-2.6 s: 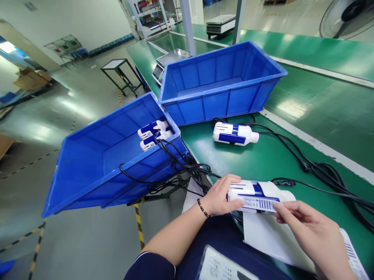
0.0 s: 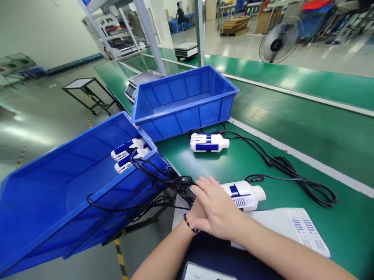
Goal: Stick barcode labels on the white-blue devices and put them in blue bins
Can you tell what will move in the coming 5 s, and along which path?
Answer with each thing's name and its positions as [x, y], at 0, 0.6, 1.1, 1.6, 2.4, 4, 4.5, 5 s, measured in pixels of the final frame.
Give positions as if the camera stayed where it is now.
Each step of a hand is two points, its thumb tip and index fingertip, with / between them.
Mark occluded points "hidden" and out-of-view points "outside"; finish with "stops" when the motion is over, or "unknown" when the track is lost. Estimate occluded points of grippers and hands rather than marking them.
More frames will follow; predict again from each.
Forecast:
white-blue corded device: [237, 197] [236, 198] [234, 195] [233, 193] [233, 188] [66, 148] [85, 186] [94, 186]
barcode label: [236, 202] [235, 201] [233, 197] [230, 193] hidden hidden hidden hidden
right hand: [192, 226]/[195, 190] [253, 209]/[248, 180] [248, 207]/[240, 183] [245, 203]/[238, 181] [248, 178]/[243, 173] unknown

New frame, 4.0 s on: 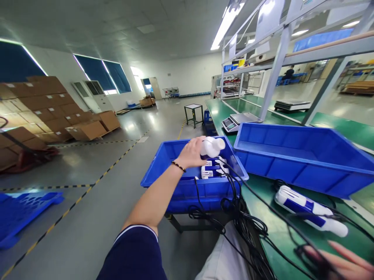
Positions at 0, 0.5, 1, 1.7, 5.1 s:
white-blue corded device: [212, 147] [184, 166] [193, 172] stops
left hand: [205, 160]/[205, 139] [181, 175]/[187, 165] [190, 164]/[194, 161] outside outside/[327, 269]

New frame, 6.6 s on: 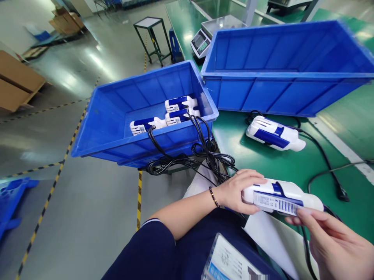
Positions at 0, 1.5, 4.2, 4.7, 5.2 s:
white-blue corded device: [282, 198] [276, 195] [151, 116] stops
left hand: [260, 210]/[268, 184] [267, 209]/[268, 182] [147, 105]/[146, 102] [103, 121]/[109, 112] [107, 148]/[106, 143]
right hand: [294, 212]/[302, 205] [252, 217]/[247, 191] unknown

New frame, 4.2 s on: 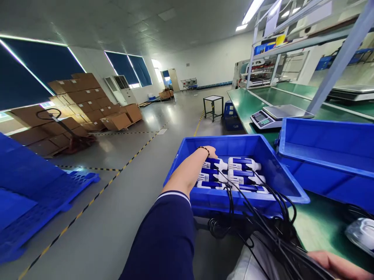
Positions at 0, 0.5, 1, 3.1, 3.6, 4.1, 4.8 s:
white label backing sheet: [140, 270] [140, 270] [140, 270] [140, 270] [143, 263] [112, 255] [143, 233]
left hand: [216, 157]/[215, 154] [199, 169]/[199, 160] [187, 187]/[184, 181] unknown

